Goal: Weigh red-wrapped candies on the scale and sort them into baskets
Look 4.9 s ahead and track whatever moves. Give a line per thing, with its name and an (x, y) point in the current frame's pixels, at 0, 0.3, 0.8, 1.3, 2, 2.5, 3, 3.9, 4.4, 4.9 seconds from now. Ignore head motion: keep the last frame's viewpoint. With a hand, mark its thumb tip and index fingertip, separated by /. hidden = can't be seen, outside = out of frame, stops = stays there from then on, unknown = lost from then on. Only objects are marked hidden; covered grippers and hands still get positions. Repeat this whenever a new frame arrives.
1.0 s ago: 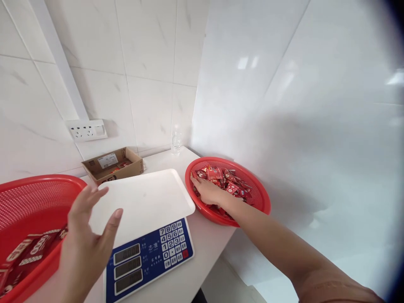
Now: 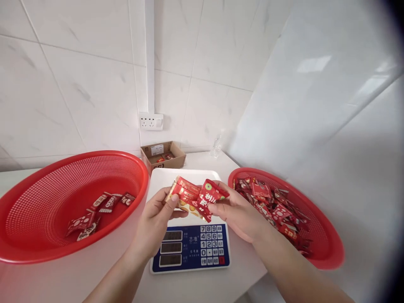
red and gold biscuit packet: (186, 195) (172, 184) (166, 182) (172, 188) (195, 208) (190, 210) (195, 220) (196, 251) (202, 220) (198, 220)
red and pink candy with white lettering: (209, 199) (211, 183) (210, 193) (212, 192) (197, 191) stops
left hand: (179, 192)/(184, 192) (159, 182)/(163, 180) (154, 179)/(148, 167) (161, 189)/(156, 177) (178, 207)/(168, 177) (179, 206)/(171, 180) (173, 207)/(173, 183) (191, 233)/(185, 184) (184, 208)/(178, 177) (176, 198)/(168, 175)
right hand: (206, 205)/(201, 188) (209, 183)/(209, 178) (209, 196)/(209, 174) (210, 189)/(208, 179) (202, 216)/(205, 215) (210, 229)/(215, 204) (211, 226)/(219, 241) (227, 222)/(206, 216) (218, 214)/(217, 213) (214, 222)/(214, 220)

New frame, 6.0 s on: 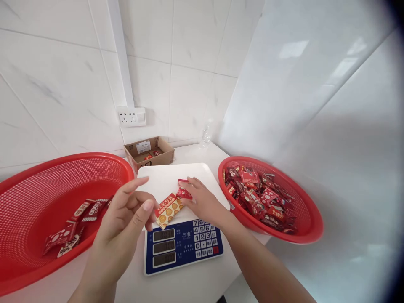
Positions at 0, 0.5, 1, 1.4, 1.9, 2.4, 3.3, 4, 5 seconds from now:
red candy with gold character: hidden hidden hidden (249, 169) (211, 209) (201, 198) (198, 201) stops
red and gold biscuit packet: hidden hidden hidden hidden hidden hidden hidden (237, 170) (221, 199)
left hand: (153, 197)/(149, 180) (164, 211)/(160, 189) (168, 214)/(165, 194) (172, 214)/(169, 198) (200, 237)/(200, 239) (155, 198)/(151, 199) (157, 203)/(151, 200) (160, 209)/(156, 204) (152, 198)/(150, 191)
right hand: (181, 199)/(179, 183) (174, 196)/(179, 187) (223, 191)/(222, 185) (237, 170)/(236, 166) (207, 224)/(197, 195) (202, 204)/(199, 190) (213, 172)/(210, 162) (234, 170)/(231, 157) (221, 203)/(213, 192)

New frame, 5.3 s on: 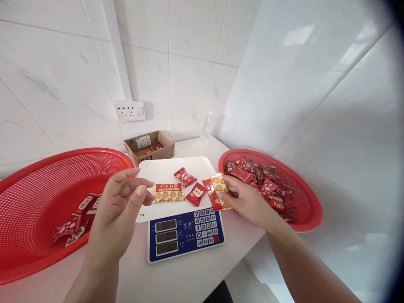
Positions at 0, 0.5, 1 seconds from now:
red and gold biscuit packet: (218, 192) (184, 198) (184, 198)
left hand: (143, 183)/(139, 173) (141, 183)/(140, 172) (109, 186)/(115, 173)
right hand: (218, 191)/(212, 180) (202, 182)/(201, 167) (236, 198)/(232, 186)

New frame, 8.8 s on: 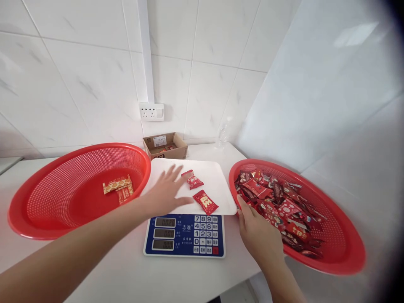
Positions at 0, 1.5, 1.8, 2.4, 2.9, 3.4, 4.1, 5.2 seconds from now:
red snack packet with cartoon print: hidden hidden hidden hidden (261, 177) (167, 182) (167, 191) (173, 181)
dark red patterned candy: hidden hidden hidden hidden hidden (181, 183) hidden (195, 180)
small orange-red candy: hidden hidden hidden hidden hidden (168, 210) (151, 219) (180, 213)
right hand: (243, 211)/(238, 197) (240, 210)/(239, 198) (242, 208)/(238, 196) (256, 214)/(256, 195) (255, 177)/(254, 170) (171, 180)/(172, 168) (172, 184)/(171, 190) (171, 214)/(170, 207)

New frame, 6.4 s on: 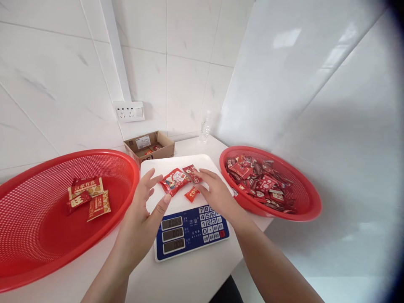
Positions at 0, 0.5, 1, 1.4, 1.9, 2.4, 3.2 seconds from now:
red packet with black round label: hidden hidden hidden (246, 171) (181, 202) (193, 216) (197, 219)
shiny red candy packet: hidden hidden hidden (249, 181) (209, 213) (220, 248) (224, 250)
left hand: (166, 192)/(153, 169) (166, 190)/(153, 170) (170, 196)/(157, 173) (180, 199)/(174, 183) (171, 200)/(173, 193) (187, 219)/(182, 216) (205, 248)/(190, 210)
right hand: (198, 183)/(192, 172) (238, 190)/(231, 188) (230, 180)/(230, 179) (247, 166)/(239, 167) (218, 199)/(209, 204) (203, 218)/(208, 230) (207, 216)/(210, 229)

